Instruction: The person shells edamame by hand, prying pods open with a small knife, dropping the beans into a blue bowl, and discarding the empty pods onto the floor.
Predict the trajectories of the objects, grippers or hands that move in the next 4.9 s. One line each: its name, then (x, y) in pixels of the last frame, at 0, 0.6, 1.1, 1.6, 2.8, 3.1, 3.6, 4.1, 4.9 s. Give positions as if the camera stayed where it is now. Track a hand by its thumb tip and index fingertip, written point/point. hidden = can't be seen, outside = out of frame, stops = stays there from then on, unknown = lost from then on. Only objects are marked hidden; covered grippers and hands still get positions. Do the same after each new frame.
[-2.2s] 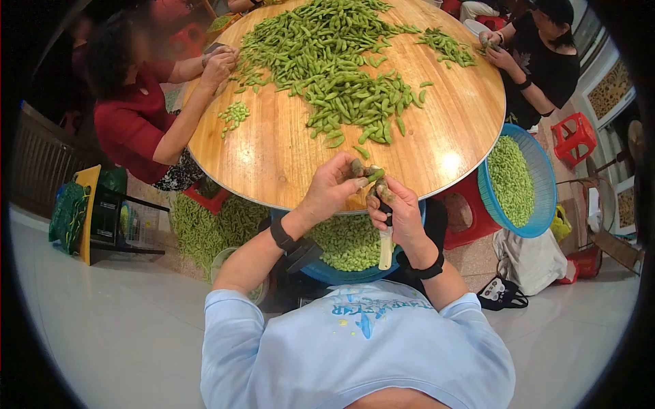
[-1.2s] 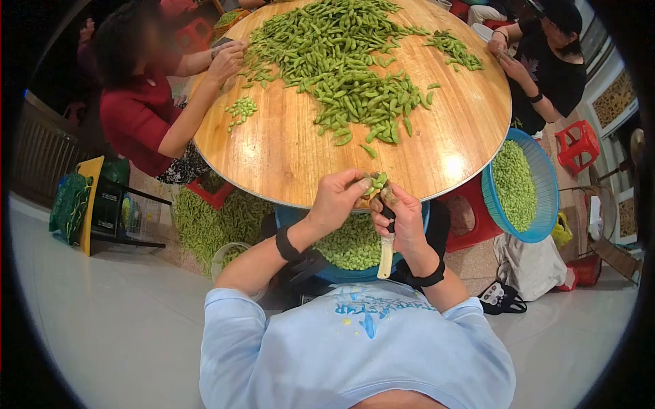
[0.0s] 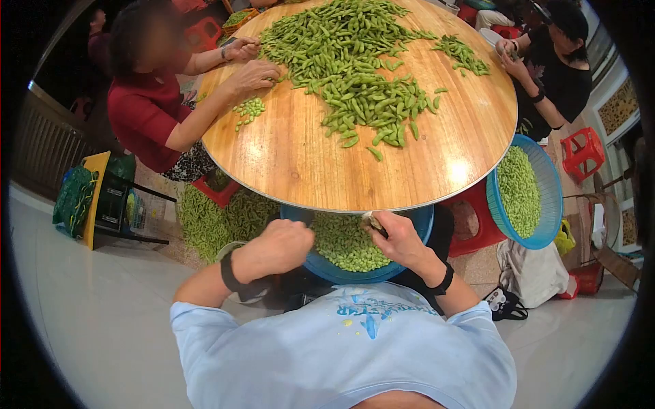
small knife with cream handle: (379, 227) (409, 230) (399, 236) (402, 235) (386, 226) (405, 240) (391, 223) (392, 227) (397, 216)
green edamame pod: (375, 153) (381, 158) (387, 186) (388, 191) hidden hidden hidden hidden hidden
green edamame pod: hidden hidden hidden hidden hidden hidden (375, 160) (381, 177) (380, 201)
left hand: (299, 245)/(297, 244) (382, 165)/(382, 159) (381, 188)/(382, 187) (379, 188)/(382, 191) (321, 185)/(320, 182) (344, 134)/(350, 131) (369, 163)/(372, 157) (374, 175)/(375, 171) (375, 193)/(375, 194)
right hand: (375, 229)/(373, 218) (412, 190)/(402, 179) (395, 198)/(384, 179) (396, 202)/(384, 184) (372, 231)/(375, 221) (393, 214)/(386, 202) (390, 178)/(381, 165) (390, 188)/(381, 166) (385, 217)/(381, 193)

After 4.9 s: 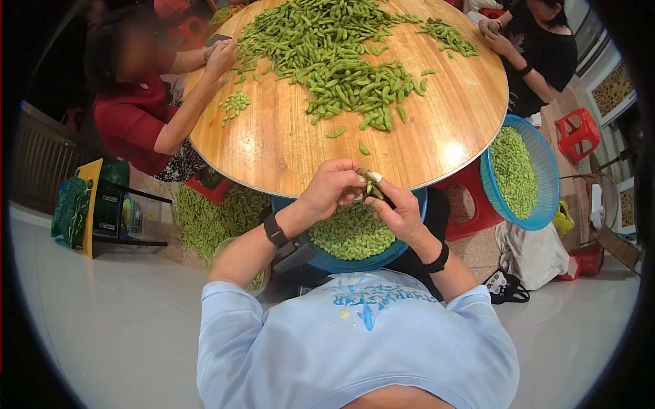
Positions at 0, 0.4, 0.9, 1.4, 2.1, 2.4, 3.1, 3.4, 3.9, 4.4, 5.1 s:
small knife with cream handle: (387, 200) (393, 219) (401, 222) (391, 228) (393, 226) (387, 206) (380, 227) (406, 195) (405, 194) (405, 195) (394, 207)
green edamame pod: (368, 186) (333, 230) hidden hidden hidden hidden hidden hidden hidden hidden hidden
green edamame pod: (363, 148) (363, 148) (366, 147) (377, 176) (373, 187) (367, 194) hidden hidden hidden hidden hidden
green edamame pod: (336, 133) (336, 133) (336, 133) (336, 133) (336, 133) (336, 133) (336, 133) (336, 133) (336, 133) (336, 133) (351, 145)
left hand: (362, 178)/(362, 179) (335, 225)/(330, 224) (361, 151)/(364, 147) (374, 181)/(371, 164) (364, 182)/(363, 164) (362, 191)/(364, 170) (274, 235)/(273, 233) (313, 224)/(315, 222) (311, 219)/(313, 216) (272, 236)/(268, 235) (348, 150)/(345, 146)
right hand: (375, 202)/(369, 178) (377, 220)/(375, 206) (398, 191)/(388, 181) (388, 188)/(375, 172) (381, 199)/(369, 181) (375, 204)/(374, 186) (372, 225)/(366, 216) (402, 155)/(395, 150) (404, 155)/(397, 149) (398, 157)/(392, 150) (390, 167)/(378, 155)

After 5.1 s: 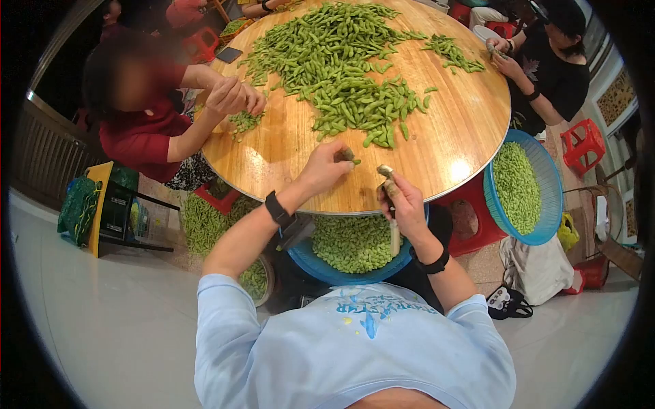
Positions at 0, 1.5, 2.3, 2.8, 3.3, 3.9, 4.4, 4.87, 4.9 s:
small knife with cream handle: (393, 222) (383, 243) (380, 235) (378, 210) (375, 214) (356, 227) (364, 224) (383, 242) (387, 247)
green edamame pod: (354, 162) (365, 188) (358, 188) (358, 205) (354, 206) (344, 219) (350, 214) hidden hidden
left hand: (350, 167)/(348, 163) (354, 192)/(354, 181) (352, 186)/(357, 187) (353, 207)/(358, 202) (350, 203)/(345, 193) (341, 222)/(342, 214) (344, 222)/(345, 211) (363, 160)/(362, 154) (370, 151)/(369, 144)
right hand: (390, 183)/(379, 172) (380, 196)/(367, 191) (372, 201)/(368, 193) (369, 207)/(371, 194) (362, 212)/(363, 200) (351, 228)/(354, 216) (355, 226)/(358, 218) (365, 233)/(364, 226) (367, 231)/(365, 224)

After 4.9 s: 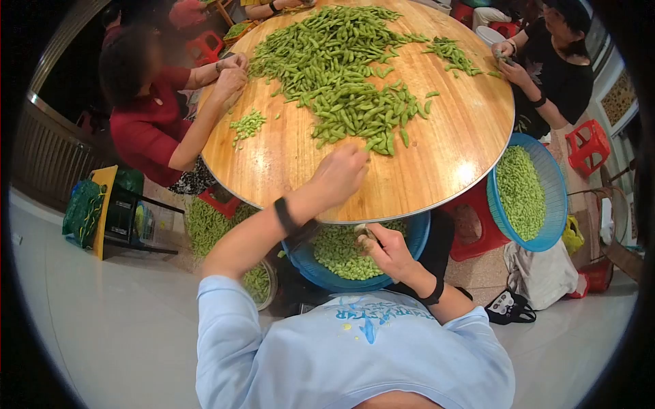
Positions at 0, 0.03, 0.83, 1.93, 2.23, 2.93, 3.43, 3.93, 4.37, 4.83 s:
small knife with cream handle: (381, 252) (385, 257) (387, 245) (380, 220) (381, 221) (378, 276) (380, 244) (380, 249) (381, 252) (378, 261)
green edamame pod: hidden hidden (371, 196) (365, 209) (354, 209) hidden hidden hidden hidden hidden
green edamame pod: hidden hidden hidden hidden hidden hidden (365, 187) (363, 194) (361, 207) (361, 204)
left hand: (361, 169)/(360, 163) (368, 159)/(368, 152) (365, 198)/(365, 198) (357, 203)/(361, 202) (347, 212)/(351, 211) (325, 135)/(325, 131) (354, 188)/(358, 188) (353, 196)/(357, 193) (350, 199)/(361, 198) (351, 212)/(354, 201)
right hand: (362, 243)/(362, 235) (365, 241)/(363, 233) (382, 204)/(370, 187) (369, 217)/(365, 195) (367, 218)/(364, 203) (370, 237)/(358, 239) (378, 201)/(369, 184) (374, 210)/(363, 187) (373, 213)/(361, 196) (370, 212)/(360, 202)

